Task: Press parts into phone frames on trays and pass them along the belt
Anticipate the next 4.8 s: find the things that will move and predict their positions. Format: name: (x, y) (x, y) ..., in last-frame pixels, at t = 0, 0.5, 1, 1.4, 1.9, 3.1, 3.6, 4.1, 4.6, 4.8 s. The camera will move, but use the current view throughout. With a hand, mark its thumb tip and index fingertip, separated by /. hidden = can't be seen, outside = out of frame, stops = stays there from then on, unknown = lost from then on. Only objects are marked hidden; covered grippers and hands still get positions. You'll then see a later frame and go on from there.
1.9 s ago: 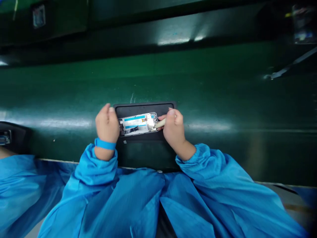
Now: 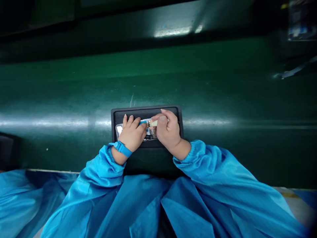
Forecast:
black tray: (147, 128) (147, 128) (147, 128) (147, 128) (147, 128) (141, 126) (37, 122) (42, 117) stops
phone frame with blue strips: (139, 130) (139, 130) (139, 130) (139, 130) (139, 130) (132, 128) (39, 127) (43, 122) stops
black tray: (303, 30) (303, 30) (303, 30) (303, 30) (303, 30) (303, 30) (303, 30) outside (263, 26) (175, 117)
phone frame with blue strips and yellow tab: (302, 21) (302, 21) (302, 21) (302, 21) (302, 21) (302, 21) (302, 21) outside (276, 10) (175, 111)
cream pressing tool: (155, 123) (155, 122) (156, 121) (156, 120) (155, 123) (193, 126) (184, 121) hidden hidden hidden
left hand: (145, 128)/(146, 125) (144, 129)/(145, 123) (144, 127)/(144, 124) (144, 124)/(142, 125) (140, 129)/(139, 124) (122, 151)/(122, 148) (61, 133)/(60, 135) (139, 121)/(137, 115) (143, 118)/(142, 116) (149, 121)/(144, 115)
right hand: (159, 119)/(158, 111) (143, 122)/(140, 119) (163, 114)/(163, 107) (163, 111)/(161, 105) (161, 114)/(159, 107) (209, 111)/(197, 117) (195, 105)/(192, 104) (230, 55)/(244, 48) (191, 77)/(199, 84) (150, 141)/(152, 141)

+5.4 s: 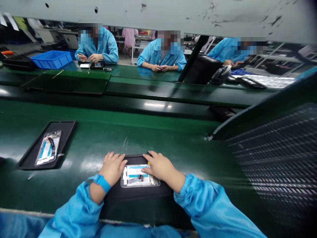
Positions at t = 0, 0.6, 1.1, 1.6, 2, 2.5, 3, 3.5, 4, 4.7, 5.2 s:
phone frame with blue strips and yellow tab: (141, 176) (141, 165) (141, 166) stops
cream pressing tool: hidden hidden hidden (169, 189) (166, 172) (163, 173) (158, 174) (165, 168) (160, 162) (155, 160) (155, 160)
left hand: (125, 161)/(125, 156) (137, 178)/(138, 172) (148, 181)/(149, 175) (150, 176)/(150, 176) (151, 176)/(150, 175) (151, 176)/(150, 176) (150, 177)/(151, 177) (148, 163)/(147, 159) (147, 164)/(146, 163) stops
right hand: (143, 171)/(143, 155) (153, 159)/(151, 160) (153, 176)/(154, 179) (158, 164)/(157, 169) (173, 166)/(172, 161) (168, 172)/(168, 165) (153, 168)/(152, 172) (172, 160)/(169, 158) (166, 154)/(164, 150) (159, 158)/(159, 152) (148, 158)/(146, 158)

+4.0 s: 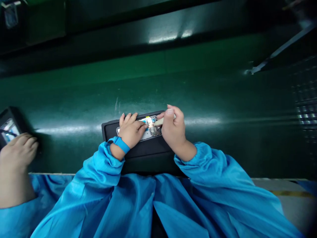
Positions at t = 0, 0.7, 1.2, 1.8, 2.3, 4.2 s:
cream pressing tool: (159, 122) (151, 123) (152, 121) (153, 120) (153, 120) hidden
left hand: (145, 126)/(145, 124) (146, 127)/(147, 123) (146, 128)/(146, 124) (141, 126)/(143, 125) (140, 118)/(142, 119) (129, 116)/(123, 110)
right hand: (167, 111)/(165, 106) (157, 118)/(156, 111) (141, 122)/(140, 121) (159, 110)/(159, 105) (159, 106)/(158, 104) (188, 82)/(183, 82)

